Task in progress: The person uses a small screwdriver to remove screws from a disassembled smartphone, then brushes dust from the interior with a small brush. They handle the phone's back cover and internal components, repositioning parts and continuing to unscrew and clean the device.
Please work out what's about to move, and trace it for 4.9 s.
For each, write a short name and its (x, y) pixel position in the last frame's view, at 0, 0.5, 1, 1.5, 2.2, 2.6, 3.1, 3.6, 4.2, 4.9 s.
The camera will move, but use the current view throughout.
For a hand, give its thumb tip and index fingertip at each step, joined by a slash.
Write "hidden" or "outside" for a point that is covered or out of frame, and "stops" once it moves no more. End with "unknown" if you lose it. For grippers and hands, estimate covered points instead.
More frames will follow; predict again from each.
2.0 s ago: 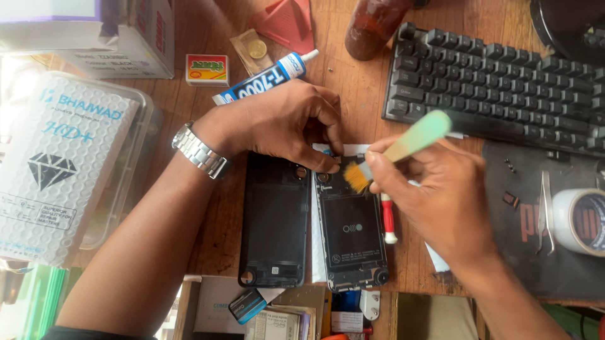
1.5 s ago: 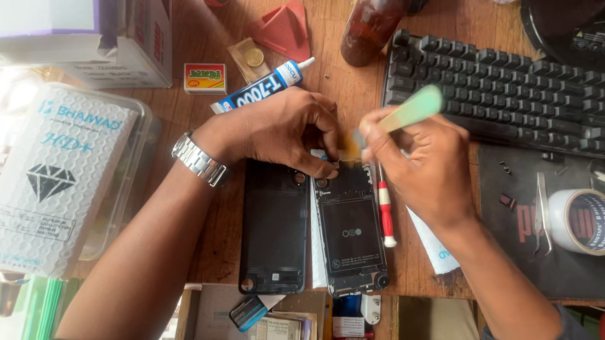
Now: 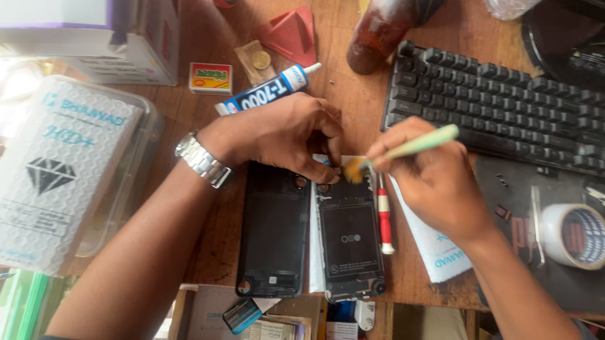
small brush with green handle: (399, 152) (410, 141) (432, 132) (382, 210) (462, 174) outside (577, 215) (581, 226) stops
opened smartphone body: (348, 232) (347, 231) (346, 230) (347, 231) (347, 228) (346, 223) (347, 220) (348, 229) (356, 242) (363, 242)
left hand: (333, 182)/(334, 165) (332, 181)/(333, 164) (331, 177)/(332, 163) (329, 182)/(307, 154) (327, 182)/(298, 154) (325, 176)/(301, 146) (327, 170)/(300, 140) (337, 171)/(303, 149) (296, 179)/(264, 178) (256, 237)/(237, 224)
right hand: (379, 159)/(376, 158) (377, 157)/(376, 160) (403, 136)/(401, 136) (391, 215)/(367, 184) (446, 192)/(449, 151) (601, 249)/outside (566, 225)/(585, 218) (460, 268)/(568, 230) (444, 264)/(448, 237) (378, 316)/(382, 264)

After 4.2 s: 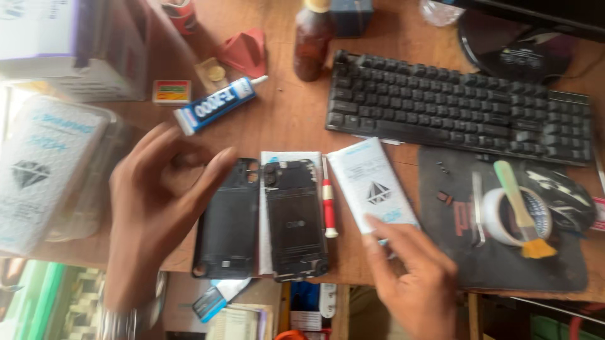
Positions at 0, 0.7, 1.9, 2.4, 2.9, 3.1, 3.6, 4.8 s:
red and white screwdriver: (328, 196) (328, 196) (338, 211) (435, 202) (435, 246) stops
black phone back cover: (228, 220) (232, 216) (226, 209) (254, 213) (332, 221) (358, 225) (410, 217) (408, 219)
opened smartphone body: (295, 220) (302, 220) (302, 220) (302, 220) (302, 220) (302, 220) (311, 210) (308, 209)
left hand: (228, 161)/(206, 162) (210, 216)/(197, 207) (209, 224)/(218, 201) (281, 221)/(245, 196) (334, 253)/(319, 223) (350, 265)/(325, 219) (344, 231)/(275, 186) (332, 235)/(280, 181)
right hand: (371, 238)/(373, 213) (317, 287)/(318, 239) (338, 245)/(339, 226) (438, 214)/(441, 200) (323, 295)/(352, 225) (348, 273)/(374, 218) (465, 231)/(393, 211) (459, 235)/(389, 214)

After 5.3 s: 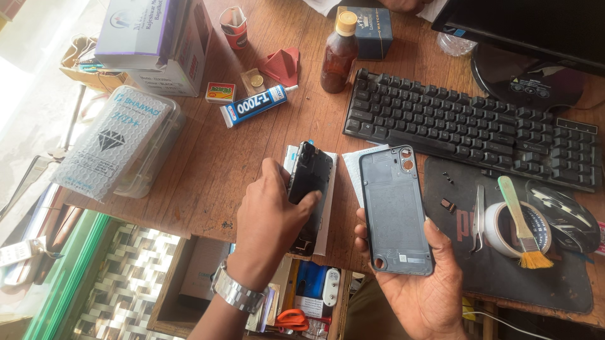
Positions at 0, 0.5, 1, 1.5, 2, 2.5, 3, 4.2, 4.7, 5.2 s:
black phone back cover: (395, 211) (387, 202) (347, 189) (341, 191) (344, 196) (365, 221) (341, 188) (311, 186) (304, 179) (293, 176)
opened smartphone body: (309, 195) (309, 183) (322, 192) (331, 192) (337, 197) (340, 227) (339, 205) (307, 198) (300, 190) (290, 185)
left hand: (319, 196)/(286, 183) (299, 176)/(304, 164) (303, 181)/(319, 147) (317, 194)/(325, 150) (327, 197)/(328, 155) (321, 181)/(327, 163) (334, 204)/(330, 179) (271, 191)/(266, 177) (247, 179)/(244, 160) (236, 180)/(231, 162)
right hand: (433, 221)/(380, 204) (408, 222)/(385, 197) (344, 232)/(353, 190) (334, 244)/(348, 193) (338, 258)/(347, 201) (375, 258)/(337, 220) (370, 202)/(380, 172) (330, 208)/(342, 192) (337, 214)/(347, 197) (348, 217)/(360, 198)

